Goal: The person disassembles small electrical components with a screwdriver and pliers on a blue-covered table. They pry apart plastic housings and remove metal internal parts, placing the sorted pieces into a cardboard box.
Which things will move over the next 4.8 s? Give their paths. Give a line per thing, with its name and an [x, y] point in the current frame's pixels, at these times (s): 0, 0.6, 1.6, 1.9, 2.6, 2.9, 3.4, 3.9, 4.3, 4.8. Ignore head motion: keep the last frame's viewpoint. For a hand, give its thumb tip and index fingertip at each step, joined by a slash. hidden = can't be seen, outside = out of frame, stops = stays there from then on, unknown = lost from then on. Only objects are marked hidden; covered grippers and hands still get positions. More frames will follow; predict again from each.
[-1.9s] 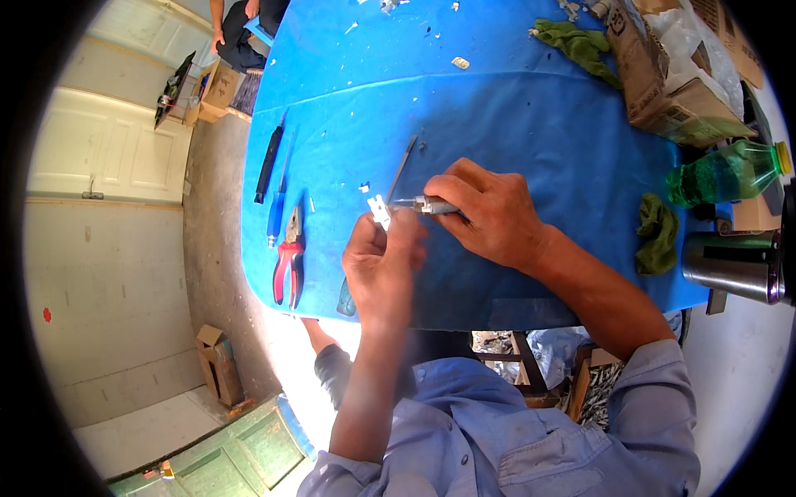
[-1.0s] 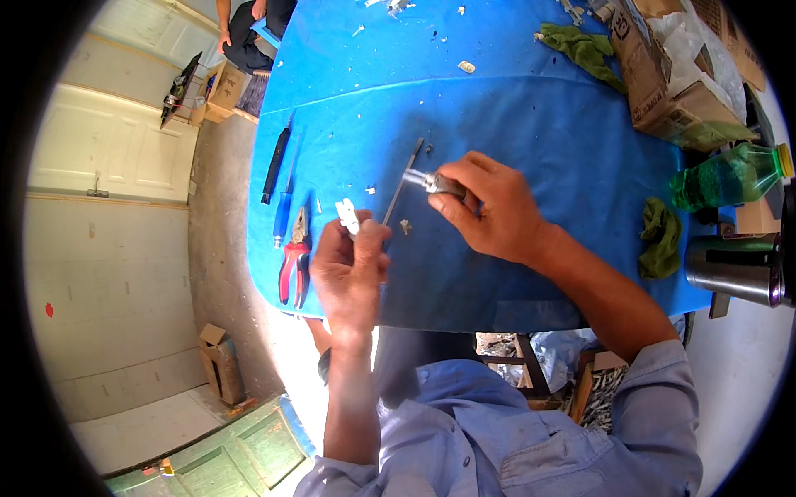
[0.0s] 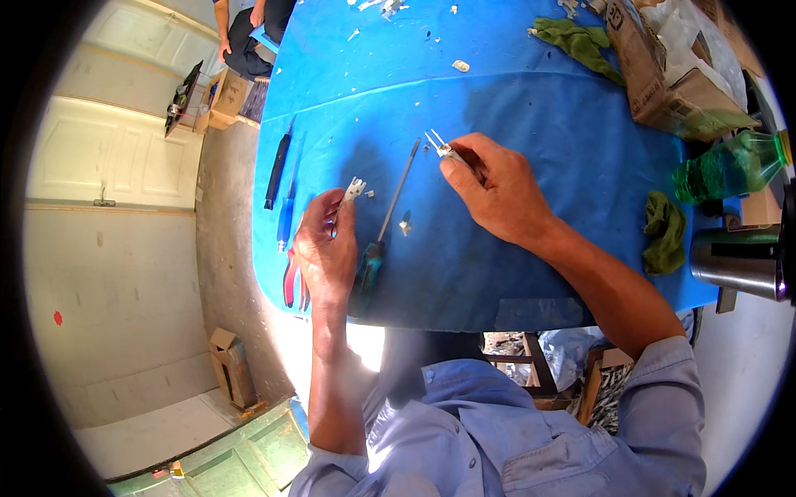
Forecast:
grey electrical component with metal prongs: [453, 155] [452, 160] [451, 167] [452, 163] [454, 158] [454, 160] [453, 165] [454, 171] stops
long screwdriver with teal handle: [383, 232] [380, 236] [375, 233] [375, 233] [374, 249] [382, 262] [390, 262] [392, 264] [407, 266] [387, 265]
left hand: [346, 206]/[338, 194] [388, 268]/[364, 247] [380, 261]/[358, 248] [380, 261]/[359, 247] [374, 288]/[350, 271] [378, 305]/[353, 284] [383, 311]/[360, 288] [380, 311]/[362, 286] [402, 311]/[385, 290] [374, 309]/[357, 285]
right hand: [447, 163]/[452, 159] [446, 171]/[452, 163] [448, 179]/[446, 161] [450, 175]/[446, 157] [450, 170]/[447, 155] [449, 174]/[449, 153] [449, 180]/[446, 156] [448, 183]/[445, 167] [450, 178]/[447, 162] [446, 185]/[443, 170]

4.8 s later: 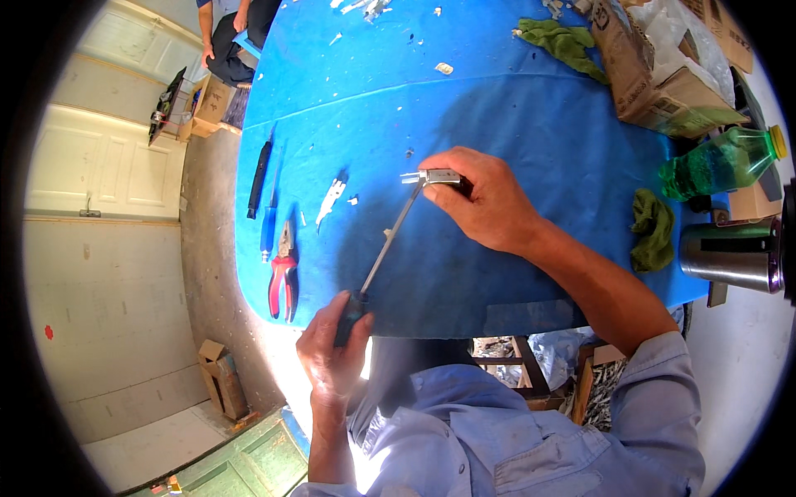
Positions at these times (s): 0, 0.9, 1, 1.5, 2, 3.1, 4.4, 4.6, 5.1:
grey electrical component with metal prongs: [438, 176] [444, 160] [439, 169] [437, 174] [434, 181] [431, 190] [445, 161] [438, 162] [451, 151]
long screwdriver with teal handle: [372, 273] [399, 274] [381, 267] [348, 259] [356, 255] [354, 256] [345, 259] stops
left hand: [361, 318]/[343, 294] [379, 307]/[388, 298] [374, 306]/[378, 296] [349, 300]/[328, 287] [354, 294]/[336, 281] [352, 293]/[336, 279] outside/[272, 492] outside/[261, 475] outside
right hand: [430, 190]/[426, 175] [435, 171]/[433, 160] [432, 181]/[427, 165] [433, 181]/[428, 161] [433, 188]/[430, 172] [435, 194]/[432, 179] [436, 174]/[447, 156] [431, 175]/[439, 158] [440, 162]/[447, 147]

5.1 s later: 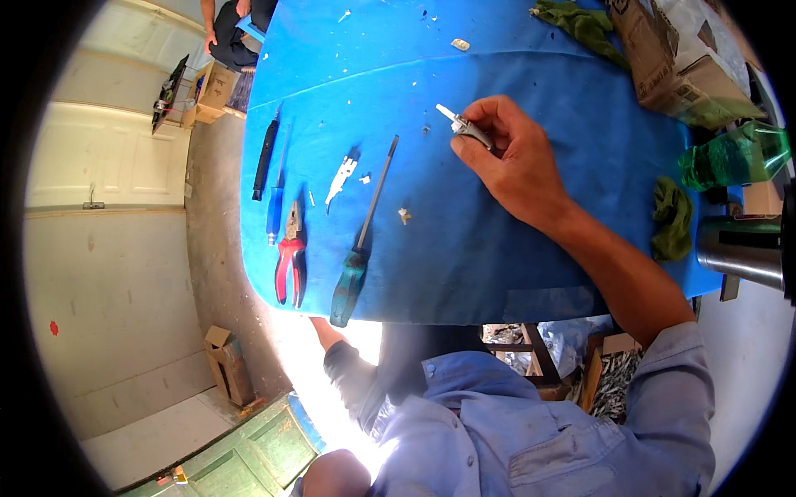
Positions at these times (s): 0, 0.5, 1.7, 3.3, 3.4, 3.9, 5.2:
grey electrical component with metal prongs: [469, 129] [465, 132] [468, 140] [446, 189] [443, 190] [444, 193] [435, 202]
red-handled pliers: [292, 247] [292, 247] [292, 247] [421, 282] [413, 281] [403, 275] [411, 271]
left hand: outside outside/[339, 468] [275, 231]/[254, 227] [439, 309]/[427, 286] [433, 310]/[425, 283] [422, 304]/[411, 266] [431, 286]/[423, 271]
right hand: [458, 140]/[465, 125] [455, 144]/[454, 130] [458, 155]/[456, 137] [439, 208]/[431, 177] [438, 208]/[430, 177] [436, 214]/[430, 182] [431, 221]/[429, 192]

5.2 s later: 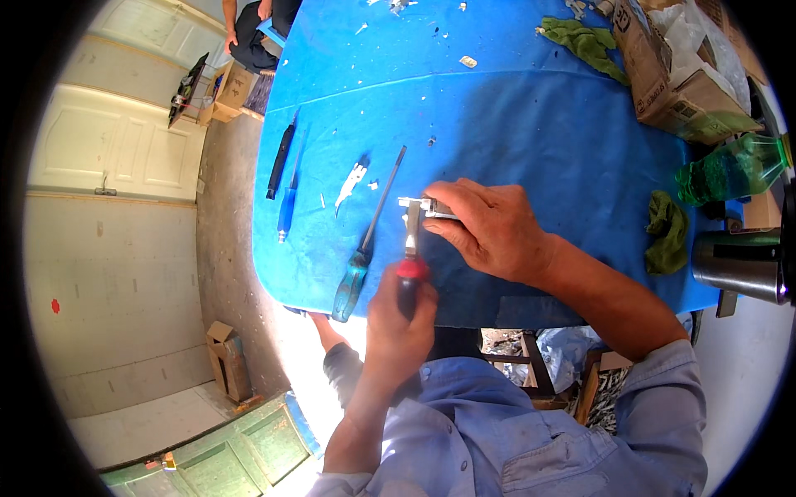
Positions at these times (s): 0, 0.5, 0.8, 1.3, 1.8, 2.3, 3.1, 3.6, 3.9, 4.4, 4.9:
grey electrical component with metal prongs: [435, 207] [447, 166] [442, 171] [441, 181] [443, 182] [431, 195] [429, 215] [426, 237] [428, 243] [438, 235] [436, 220]
red-handled pliers: [410, 271] [384, 271] [402, 272] [406, 274] [415, 272] [381, 264] [387, 265] [392, 289] [403, 298] [420, 300] [394, 283]
small flat metal prong: [405, 201] [381, 204] [406, 208] [411, 212] [434, 209] hidden hidden [430, 202] [431, 202] [431, 203] hidden
left hand: [429, 287]/[422, 272] [398, 282]/[390, 270] [413, 283]/[403, 268] [414, 292]/[400, 261] [420, 296]/[406, 255] [385, 282]/[365, 242] [387, 281]/[370, 246] [405, 307]/[405, 291] [412, 310]/[426, 301] [418, 320]/[450, 307] [407, 299]/[393, 270]
right hand: [431, 225]/[430, 197] [452, 168]/[442, 186] [452, 172]/[432, 188] [451, 175]/[426, 193] [453, 173]/[424, 194] [438, 197]/[422, 209] [429, 227]/[415, 224] [435, 248]/[427, 226] [433, 254]/[425, 226] [433, 251]/[430, 220] [434, 236]/[429, 213]

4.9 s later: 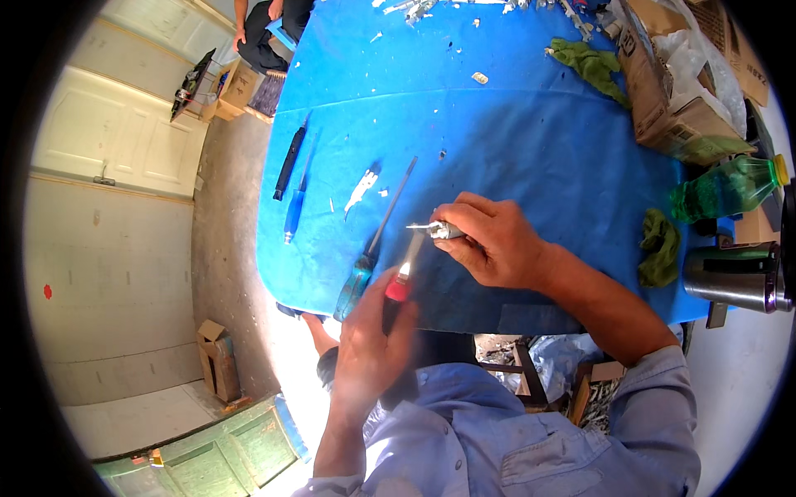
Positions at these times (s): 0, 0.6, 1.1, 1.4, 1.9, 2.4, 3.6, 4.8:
red-handled pliers: [398, 290] [397, 302] [402, 299] [404, 296] [406, 296] [403, 295] [397, 286] [413, 278]
left hand: [412, 305]/[399, 277] [407, 321]/[400, 298] [409, 314]/[404, 293] [413, 310]/[406, 293] [421, 309]/[410, 287] [418, 303]/[407, 285] [404, 300]/[390, 265] [419, 293]/[401, 262]

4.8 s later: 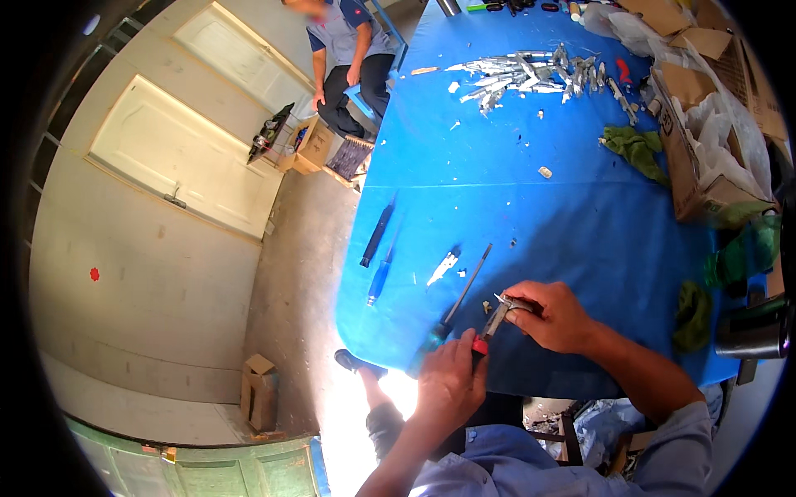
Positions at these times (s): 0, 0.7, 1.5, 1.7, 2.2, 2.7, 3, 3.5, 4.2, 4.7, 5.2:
grey electrical component with metal prongs: [516, 303] [518, 301] [513, 302] [511, 304] [503, 303] [512, 301] [510, 299] [508, 302] [521, 266] [525, 271] [481, 341]
red-handled pliers: [480, 345] [485, 346] [478, 345] [476, 349] [475, 348] [473, 345] [474, 344] [469, 351] [399, 331] [395, 367] [404, 405]
left hand: [483, 358]/[471, 330] [490, 359]/[475, 330] [483, 355]/[476, 333] [480, 355]/[475, 329] [479, 352]/[474, 329] [476, 348]/[472, 325] [478, 346]/[473, 325] [476, 352]/[472, 336] [417, 358]/[423, 336] [410, 387]/[409, 366] [409, 424]/[409, 407]
right hand: [509, 315]/[505, 301] [510, 315]/[504, 300] [510, 315]/[498, 294] [509, 317]/[498, 297] [509, 316]/[493, 290] [507, 310]/[496, 293] [509, 312]/[508, 315] [508, 311]/[514, 316] [528, 264]/[510, 277] [532, 264]/[511, 271] [480, 340]/[475, 342]

